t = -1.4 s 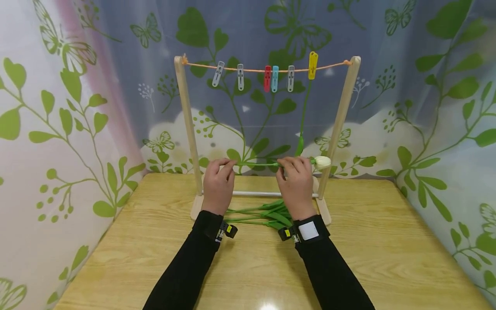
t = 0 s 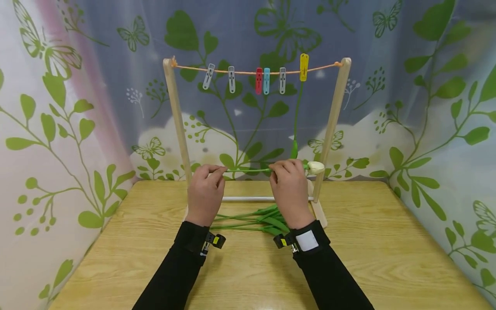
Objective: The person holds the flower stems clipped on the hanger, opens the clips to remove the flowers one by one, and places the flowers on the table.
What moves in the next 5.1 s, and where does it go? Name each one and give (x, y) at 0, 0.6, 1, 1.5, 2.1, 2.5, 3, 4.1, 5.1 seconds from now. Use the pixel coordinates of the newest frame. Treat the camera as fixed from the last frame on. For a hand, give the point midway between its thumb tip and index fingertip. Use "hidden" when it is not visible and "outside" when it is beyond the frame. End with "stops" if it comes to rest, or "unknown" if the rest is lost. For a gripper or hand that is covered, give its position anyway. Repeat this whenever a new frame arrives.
white tulip: (267, 171) (266, 176) (265, 181) (265, 183) (264, 189) (264, 191) (262, 195) (262, 201) (263, 204)
left hand: (226, 169) (227, 174) (227, 179) (227, 182) (227, 187) (227, 190) (227, 192) (227, 197) (228, 202)
right hand: (270, 168) (270, 174) (269, 180) (268, 182) (267, 189) (268, 191) (269, 195) (270, 200) (269, 202)

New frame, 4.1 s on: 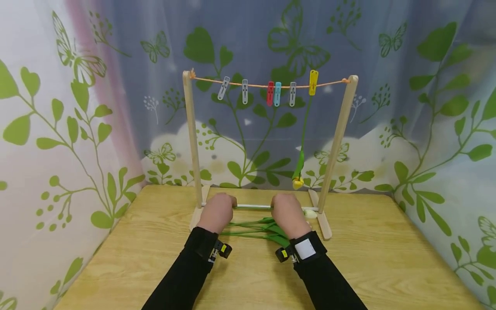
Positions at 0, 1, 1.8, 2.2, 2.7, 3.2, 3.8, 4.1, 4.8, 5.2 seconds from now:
white tulip: (268, 208) (269, 211) (268, 215) (268, 216) (267, 218) stops
left hand: (234, 203) (235, 208) (234, 210) (234, 213) (233, 217) (234, 217) (235, 219) (237, 219) (239, 217) (242, 215)
right hand: (277, 207) (275, 209) (275, 212) (275, 213) (273, 215) (272, 217) (272, 216) (272, 216) (267, 216) (267, 213)

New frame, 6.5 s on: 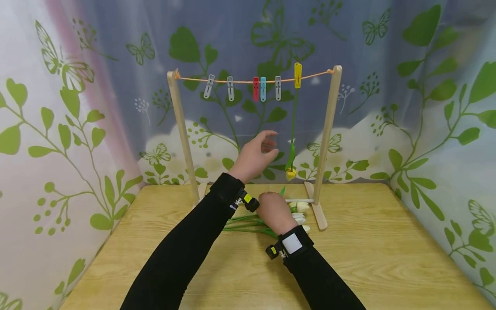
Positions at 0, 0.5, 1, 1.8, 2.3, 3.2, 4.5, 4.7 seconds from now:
yellow tulip: (293, 133) (293, 133) (293, 133) (298, 142) (295, 143) (296, 148) (294, 156) (295, 156)
yellow clothespin: (298, 75) (298, 75) (298, 75) (298, 75) (298, 75) (298, 75) (298, 75) (299, 97)
left hand: (277, 144) (285, 119) (296, 103) (298, 100) (299, 107) (299, 113) (300, 118) (300, 117)

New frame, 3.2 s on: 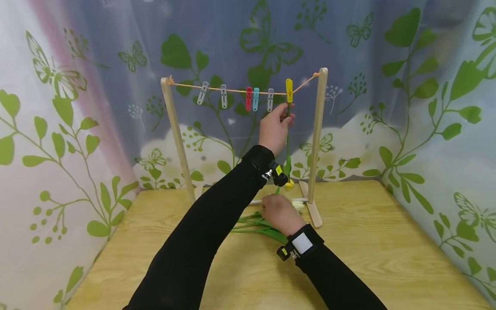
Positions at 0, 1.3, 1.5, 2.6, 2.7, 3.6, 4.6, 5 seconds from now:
yellow tulip: (288, 148) (286, 157) (287, 156) (286, 160) (286, 160) (284, 167) (278, 170) (272, 171)
yellow clothespin: (289, 90) (289, 90) (283, 100) (288, 102) (288, 102) (289, 101) (285, 89) (286, 86)
left hand: (290, 114) (292, 119) (291, 118) (289, 122) (290, 122) (289, 130) (275, 138) (267, 137)
right hand: (266, 207) (293, 91) (286, 96) (282, 99) (282, 99) (282, 98) (285, 105) (281, 146)

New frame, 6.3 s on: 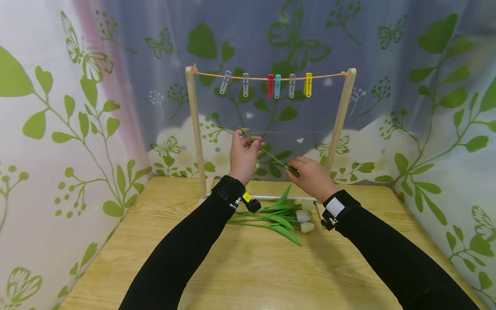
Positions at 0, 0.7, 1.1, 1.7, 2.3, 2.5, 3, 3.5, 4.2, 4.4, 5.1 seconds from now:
yellow tulip: (281, 162) (279, 161) (275, 162) (275, 164) (274, 166) (275, 166) (278, 169) (275, 172) (273, 174) (272, 174) (272, 179)
left hand: (255, 136) (242, 152) (240, 162) (242, 164) (241, 167) (242, 166) (246, 168) (243, 170) (241, 173) stops
right hand: (285, 171) (285, 163) (281, 162) (278, 164) (277, 165) (278, 165) (282, 168) (279, 170) (276, 172) (276, 174) (275, 177)

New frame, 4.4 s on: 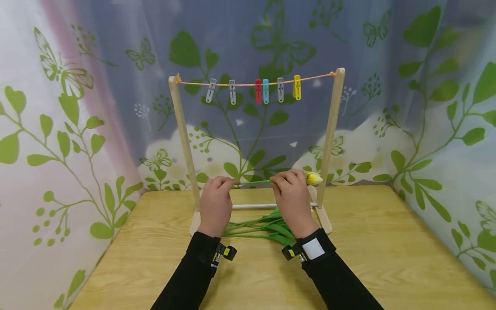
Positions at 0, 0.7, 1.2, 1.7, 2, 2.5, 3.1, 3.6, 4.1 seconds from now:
yellow tulip: (267, 181) (267, 186) (266, 188) (265, 190) (264, 191) (264, 193) (264, 196) (264, 199) (264, 202)
left hand: (234, 183) (234, 185) (234, 187) (233, 189) (232, 190) (233, 192) (233, 195) stops
right hand: (270, 181) (270, 184) (269, 186) (267, 189) (267, 190) (267, 192) (267, 194) (267, 196) (266, 199)

